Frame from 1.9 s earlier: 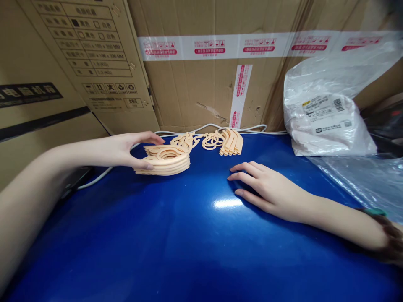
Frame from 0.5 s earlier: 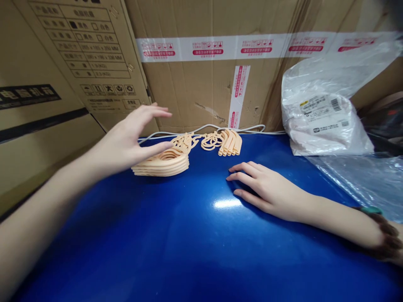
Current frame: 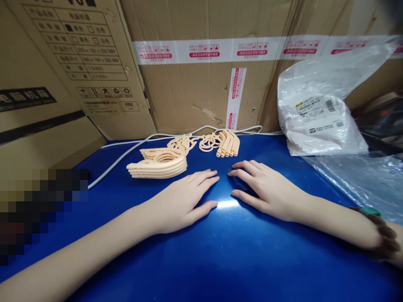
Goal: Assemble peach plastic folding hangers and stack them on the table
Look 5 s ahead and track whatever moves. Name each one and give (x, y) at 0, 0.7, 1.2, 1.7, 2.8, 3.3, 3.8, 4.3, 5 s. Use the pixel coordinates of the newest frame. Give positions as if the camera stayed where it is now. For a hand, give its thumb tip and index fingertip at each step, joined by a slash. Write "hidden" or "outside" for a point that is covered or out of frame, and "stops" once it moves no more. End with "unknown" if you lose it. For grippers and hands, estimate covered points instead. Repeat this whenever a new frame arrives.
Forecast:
peach plastic hanger hook: (205, 147) (205, 147) (201, 146) (201, 146) (217, 193) (218, 196) stops
curved peach hanger arm: (236, 143) (236, 143) (236, 143) (236, 143) (236, 143) (236, 143) (235, 142) (243, 143) (199, 202)
right hand: (233, 193)/(228, 177) (224, 162)/(222, 157) (203, 143)/(207, 144) (204, 141)/(206, 143) (228, 200)/(229, 202) (237, 141)/(240, 138) (231, 139)/(237, 133) (240, 140)/(242, 132) (216, 184)/(208, 159)

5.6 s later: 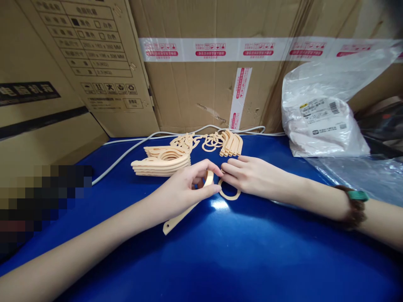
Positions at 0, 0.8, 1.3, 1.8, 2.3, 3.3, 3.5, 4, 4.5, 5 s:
peach plastic hanger hook: (225, 195) (243, 149) (239, 154) (241, 154) (242, 157) (241, 157) stops
curved peach hanger arm: (191, 205) (206, 182) (209, 188) (215, 186) (218, 187) (218, 188) (218, 188) (219, 190) stops
left hand: (222, 185)/(221, 179) (220, 180)/(222, 173) (219, 187)/(209, 197) (220, 189)/(211, 197) (221, 191)/(215, 195) (222, 192)/(218, 193) (222, 192)/(217, 194) (223, 194)/(217, 193) (222, 192)/(213, 194) (221, 194)/(212, 194)
right hand: (229, 178)/(225, 179) (229, 162)/(236, 172) (230, 167)/(233, 168) (232, 167)/(229, 154) (233, 171)/(241, 162) (234, 176)/(240, 163) (234, 177)/(241, 163) (233, 177)/(240, 164) (231, 175)/(228, 156) (230, 170)/(222, 156)

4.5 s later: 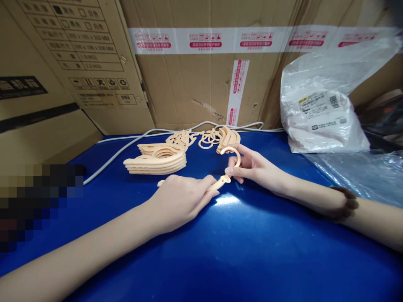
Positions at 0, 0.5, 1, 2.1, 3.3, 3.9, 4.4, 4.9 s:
peach plastic hanger hook: (237, 154) (234, 155) (234, 157) (221, 156) (217, 158) stops
curved peach hanger arm: (212, 188) (211, 190) (211, 190) (195, 211) (188, 212) stops
curved peach hanger arm: (236, 139) (236, 139) (236, 139) (237, 139) (256, 158) (258, 161) (259, 188) (253, 213)
left hand: (216, 191)/(207, 192) (215, 192)/(206, 193) (215, 192)/(212, 186) (227, 184)/(218, 190) (221, 184)/(219, 187) stops
right hand: (224, 173)/(222, 153) (224, 168)/(217, 153) (224, 171)/(214, 153) (237, 155)/(235, 147) (258, 155)/(250, 147) (259, 159)/(252, 154) (246, 184)/(248, 186) (242, 201)/(243, 202)

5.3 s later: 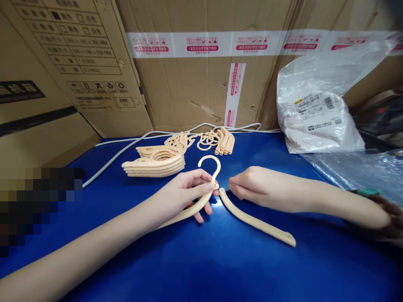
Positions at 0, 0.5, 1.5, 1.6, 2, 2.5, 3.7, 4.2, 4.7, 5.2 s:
peach plastic hanger hook: (215, 160) (214, 160) (215, 161) (216, 161) (216, 161) (217, 161) (218, 161) (220, 162) (222, 164) (224, 163)
curved peach hanger arm: (255, 222) (246, 208) (246, 195) (246, 195) (245, 192) (244, 195) (245, 203) stops
left hand: (219, 186)/(216, 189) (218, 184)/(215, 187) (217, 180)/(217, 186) (218, 180)/(217, 186) (217, 182)/(219, 184) (219, 187)/(218, 188) (218, 188)/(216, 189) (219, 192)/(217, 193) (221, 194)/(219, 195) (221, 193)/(223, 196)
right hand: (234, 191)/(245, 202) (234, 210)/(240, 210) (230, 200)/(227, 196) (229, 199)/(228, 196) (230, 195)/(228, 193) (229, 197)/(227, 196) (231, 203)/(228, 200) (232, 205)/(229, 203) (234, 205)/(225, 204) (234, 207)/(225, 203)

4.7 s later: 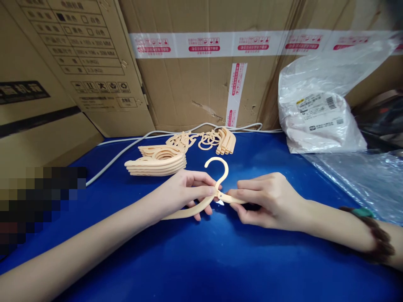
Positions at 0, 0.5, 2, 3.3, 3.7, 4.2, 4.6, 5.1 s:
peach plastic hanger hook: (224, 163) (225, 163) (227, 167) (229, 165) (227, 166) (224, 165) (216, 173) (224, 176)
curved peach hanger arm: (188, 212) (189, 211) (184, 199) (182, 196) (184, 197) (183, 196) (218, 213) (223, 202)
curved peach hanger arm: (248, 203) (249, 203) (249, 198) (239, 174) (235, 172) (232, 171) (227, 170) (230, 171)
left hand: (222, 193)/(221, 194) (222, 192)/(224, 195) (222, 205)/(207, 209) (215, 199)/(205, 204) (218, 203)/(206, 209) (220, 204)/(205, 209) (222, 215)/(216, 212) (221, 207)/(214, 206)
right hand: (234, 204)/(226, 202) (235, 205)/(226, 202) (234, 204)/(238, 203) (237, 193)/(229, 186) (235, 194)/(227, 186) (235, 196)/(224, 187) (237, 186)/(235, 188) (236, 178)/(241, 183)

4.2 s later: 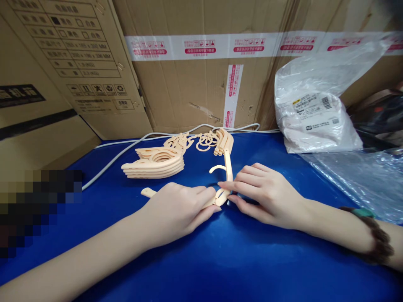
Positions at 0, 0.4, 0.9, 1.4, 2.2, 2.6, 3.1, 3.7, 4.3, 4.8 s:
peach plastic hanger hook: (220, 167) (213, 175) (221, 178) (223, 178) (227, 181) (227, 182) (228, 179) (229, 179) (232, 177) (232, 178)
curved peach hanger arm: (180, 199) (215, 215) (220, 204) (222, 202) (227, 201) (229, 201) (229, 201) (228, 203) (230, 201) (230, 199)
small peach hanger clip piece: hidden hidden hidden hidden hidden hidden hidden hidden (184, 139) (186, 100)
left hand: (217, 206)/(202, 211) (219, 218)/(213, 214) (218, 209)/(212, 208) (208, 206)/(214, 205) (213, 194)/(217, 187) (200, 139)/(196, 140) (205, 141)/(203, 137) (187, 138)/(179, 134) (189, 143)/(181, 142) (189, 91)/(188, 92)
right hand: (232, 198)/(221, 189) (233, 188)/(232, 190) (233, 179)/(238, 185) (238, 176)/(232, 171) (239, 177)/(232, 176) (240, 177)/(232, 175) (231, 210)/(223, 200) (230, 208)/(225, 202) (235, 204)/(232, 206) (236, 203)/(233, 204)

